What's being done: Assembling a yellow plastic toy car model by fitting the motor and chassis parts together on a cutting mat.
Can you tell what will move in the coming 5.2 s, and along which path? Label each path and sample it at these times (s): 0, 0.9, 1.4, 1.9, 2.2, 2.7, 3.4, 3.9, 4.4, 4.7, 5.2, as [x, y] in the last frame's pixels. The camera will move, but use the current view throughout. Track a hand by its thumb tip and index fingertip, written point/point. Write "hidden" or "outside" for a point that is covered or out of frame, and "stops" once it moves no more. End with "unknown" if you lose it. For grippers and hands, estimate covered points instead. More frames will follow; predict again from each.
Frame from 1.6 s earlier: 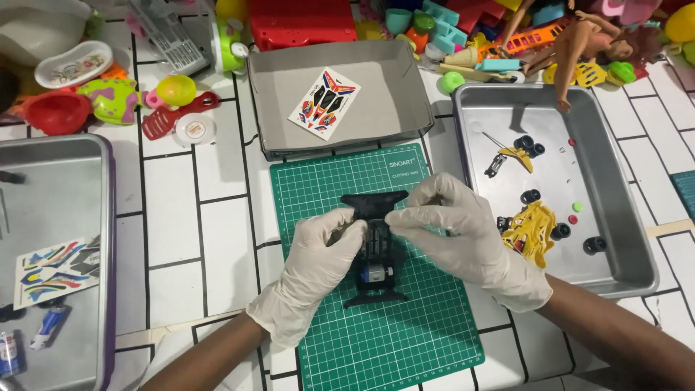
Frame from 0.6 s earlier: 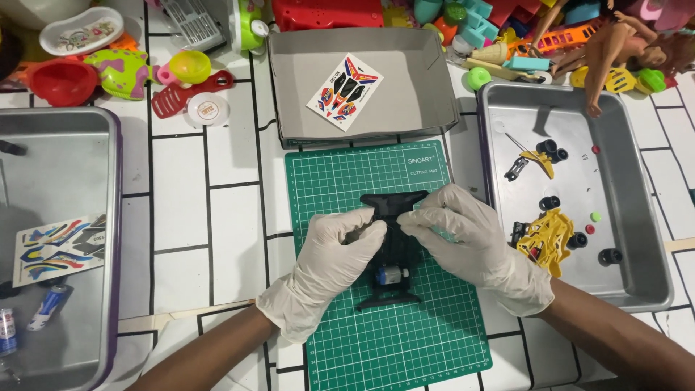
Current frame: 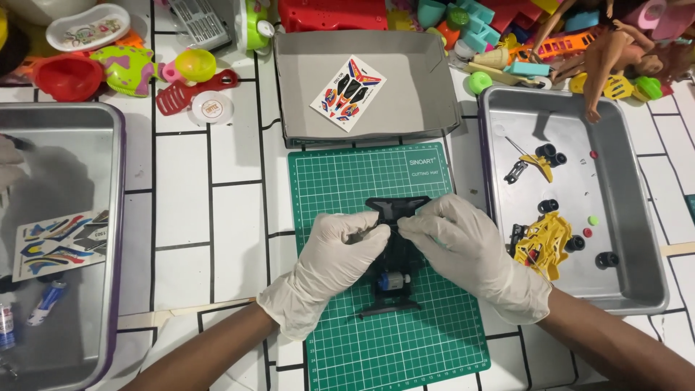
black toy car chassis with motor: [392, 256] [392, 247] [393, 245] [394, 245] [391, 241] [397, 240] [398, 239] [400, 241] [401, 244] [392, 248] [391, 248]
small black plastic cover: [515, 237] [515, 237] [515, 237] [515, 237] [515, 237] [515, 237] [515, 237] [523, 231] [484, 225] [418, 219] [398, 212]
yellow toy car body: [543, 243] [543, 243] [543, 243] [543, 243] [543, 243] [556, 250] [587, 213] [587, 222] stops
left hand: [384, 229]/[393, 226] [379, 223]/[385, 228] [381, 221]/[384, 209] [386, 223]/[389, 212] [373, 225]/[380, 221] [383, 220]/[388, 209] [383, 221]/[384, 215] [386, 221]/[391, 221] [392, 223]/[400, 213] [382, 221]/[381, 225] [380, 222]/[384, 226]
right hand: [407, 228]/[405, 223] [396, 224]/[406, 178] [401, 216]/[411, 170] [383, 223]/[393, 179] [484, 192]/[480, 156] [533, 245]/[530, 201] [546, 267]/[559, 257] [532, 245]/[529, 218] [499, 235]/[493, 201] [417, 234]/[411, 223] [419, 218]/[407, 211]

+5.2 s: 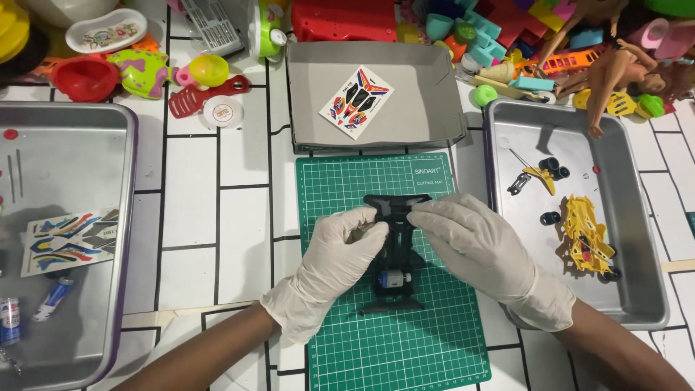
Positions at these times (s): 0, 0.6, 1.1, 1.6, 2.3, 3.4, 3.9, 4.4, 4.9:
black toy car chassis with motor: [394, 254] [400, 253] [398, 261] [391, 259] [394, 260] [405, 262] [410, 275] [394, 265] [394, 273]
small black plastic cover: [402, 219] [403, 224] [401, 225] [396, 226] [399, 230] [409, 249] [413, 252] [400, 232] [402, 238]
left hand: [383, 229]/[387, 232] [390, 233]/[394, 226] [385, 246]/[396, 229] [378, 231]/[385, 235] [383, 231]/[387, 236] [382, 251]/[381, 228] [394, 261]/[389, 231] [382, 240]/[381, 229] [386, 239]/[381, 242]
right hand: [422, 225]/[411, 218] [412, 231]/[411, 212] [412, 235]/[412, 232] [421, 226]/[421, 218] [404, 230]/[414, 237] [427, 262]/[431, 257] [432, 262]/[436, 259] [416, 241]/[426, 222] [418, 247]/[421, 231]

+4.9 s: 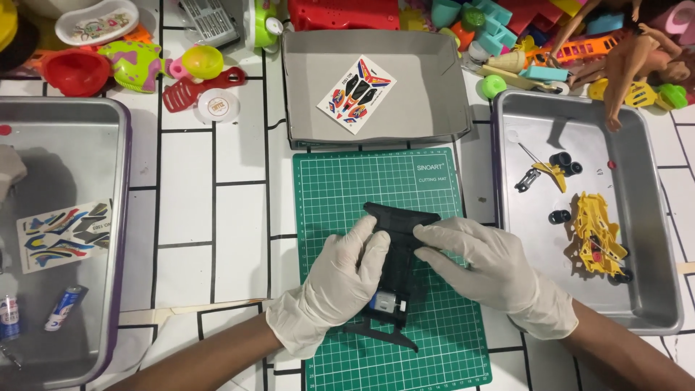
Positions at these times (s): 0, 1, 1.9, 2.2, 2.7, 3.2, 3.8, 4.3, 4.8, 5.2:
black toy car chassis with motor: [393, 275] [392, 274] [397, 270] [399, 273] [406, 271] [402, 267] [387, 260] stops
small black plastic cover: [402, 239] [397, 235] [404, 239] [404, 241] [410, 259] [401, 237] [374, 222] stops
yellow toy car body: [596, 236] [596, 236] [596, 236] [596, 236] [596, 236] [596, 236] [615, 244] [594, 241] [583, 223] [583, 223]
left hand: [386, 239]/[381, 241] [402, 248]/[408, 232] [392, 241]/[378, 259] [388, 231]/[360, 257] [399, 261]/[411, 241] [389, 238]/[385, 261] [377, 220]/[373, 201] [378, 218]/[369, 193] [381, 217]/[373, 192] [383, 216]/[369, 185]
right hand: [418, 248]/[422, 232] [415, 247]/[420, 235] [420, 242]/[422, 256] [419, 242]/[432, 260] [423, 266]/[431, 250] [415, 245]/[415, 246] [620, 225]/[605, 225] [630, 246]/[619, 255] [686, 237]/[675, 255] [650, 282]/[653, 283]

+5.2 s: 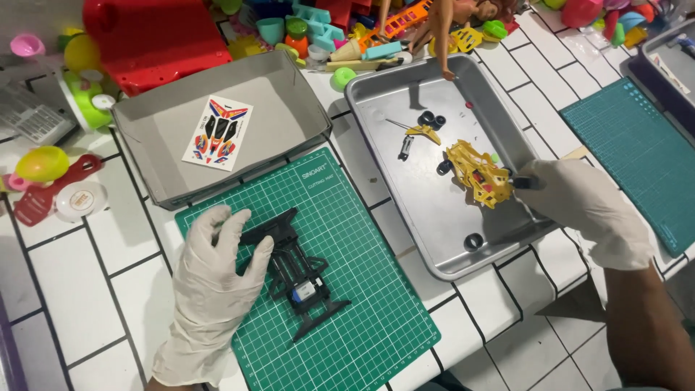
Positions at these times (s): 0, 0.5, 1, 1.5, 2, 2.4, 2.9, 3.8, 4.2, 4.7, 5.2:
black toy car chassis with motor: [295, 273] [295, 273] [295, 273] [295, 273] [295, 273] [295, 273] [295, 273] [295, 273] [295, 273] [262, 271] [266, 270]
black wheel with metal axle: [525, 182] [313, 262] [284, 250] [279, 249] [290, 246] [292, 246] [292, 250] [273, 247] [350, 232] [333, 293] [326, 300]
left hand: [265, 237]/[241, 214] [305, 280]/[300, 283] [270, 260]/[270, 244] [270, 265]/[264, 240] [279, 264]/[271, 241] [282, 259]/[274, 239] [278, 268]/[269, 251] [264, 262]/[245, 270] [263, 303]/[299, 251] [308, 316]/[241, 267] [292, 295]/[241, 273]
right hand: [518, 192]/[524, 191] [316, 272]/[301, 250] [313, 259]/[291, 256] [324, 249]/[291, 247] [317, 260]/[299, 250] [322, 261]/[304, 250] [333, 261]/[303, 249] [301, 260]/[295, 213] [333, 259]/[330, 218] [342, 312]/[320, 296] [332, 318]/[312, 304]

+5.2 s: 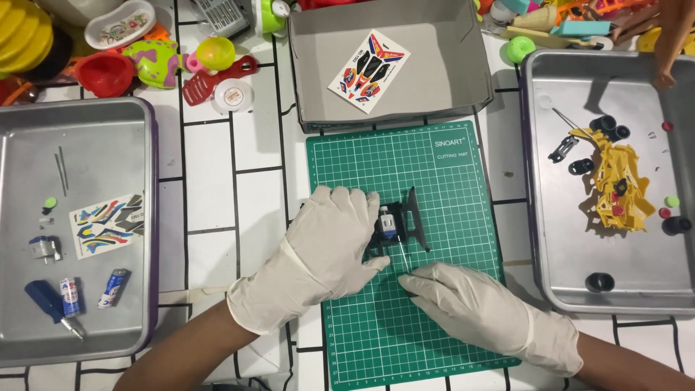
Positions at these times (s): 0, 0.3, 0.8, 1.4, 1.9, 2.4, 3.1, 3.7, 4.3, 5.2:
black wheel with metal axle: [410, 276] [407, 264] [406, 262] [408, 264] [408, 264] [408, 264] [408, 262] [411, 262] [414, 256] [424, 252]
small green gear: [671, 201] [671, 201] [671, 201] hidden hidden [385, 215] hidden hidden hidden hidden
left hand: [389, 260]/[353, 219] [389, 274]/[359, 218] [385, 277]/[370, 200] [370, 271]/[364, 198] [358, 266]/[354, 208] [363, 266]/[351, 219] [387, 272]/[391, 209] [390, 274]/[390, 212] [397, 270]/[390, 200] [401, 267]/[386, 199]
right hand: [417, 297]/[406, 276] [422, 275]/[410, 261] [422, 287]/[419, 258] [689, 214]/[668, 208] [438, 211]/[428, 206] [400, 211]/[391, 210] [412, 291]/[408, 258] [417, 273]/[415, 255] [427, 269]/[422, 252] [418, 264]/[428, 254]

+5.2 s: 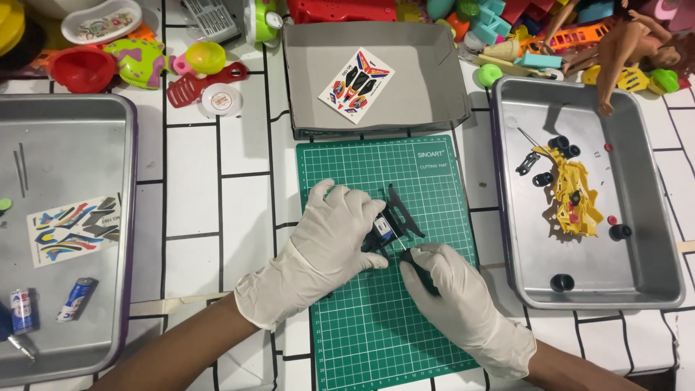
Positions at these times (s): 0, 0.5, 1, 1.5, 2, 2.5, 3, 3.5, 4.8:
black toy car chassis with motor: [372, 237] [372, 237] [373, 235] [372, 237] [375, 237] [376, 241] [373, 240] [373, 237] [380, 262]
black wheel with metal axle: [409, 255] [407, 254] [409, 252] [412, 249] [413, 247] [404, 256] [391, 262] [388, 265] hidden
small green gear: hidden hidden hidden hidden hidden hidden [387, 222] [392, 222] [402, 253]
black toy wheel: [620, 231] [620, 231] [620, 231] [620, 231] [620, 231] [620, 231] [620, 231] [620, 231] [418, 223]
left hand: [387, 271]/[374, 205] [385, 273]/[372, 206] [388, 270]/[368, 211] [395, 272]/[373, 208] [395, 266]/[373, 208] [390, 277]/[385, 214] [400, 275]/[372, 212] [385, 295]/[388, 199] [406, 287]/[396, 238]
right hand: [406, 267]/[416, 256] [406, 266]/[413, 256] [407, 265]/[418, 245] [405, 256]/[423, 241] [409, 256]/[421, 252] [394, 266]/[429, 266] [384, 274]/[396, 210] [422, 286]/[441, 213] [418, 238]/[413, 215]

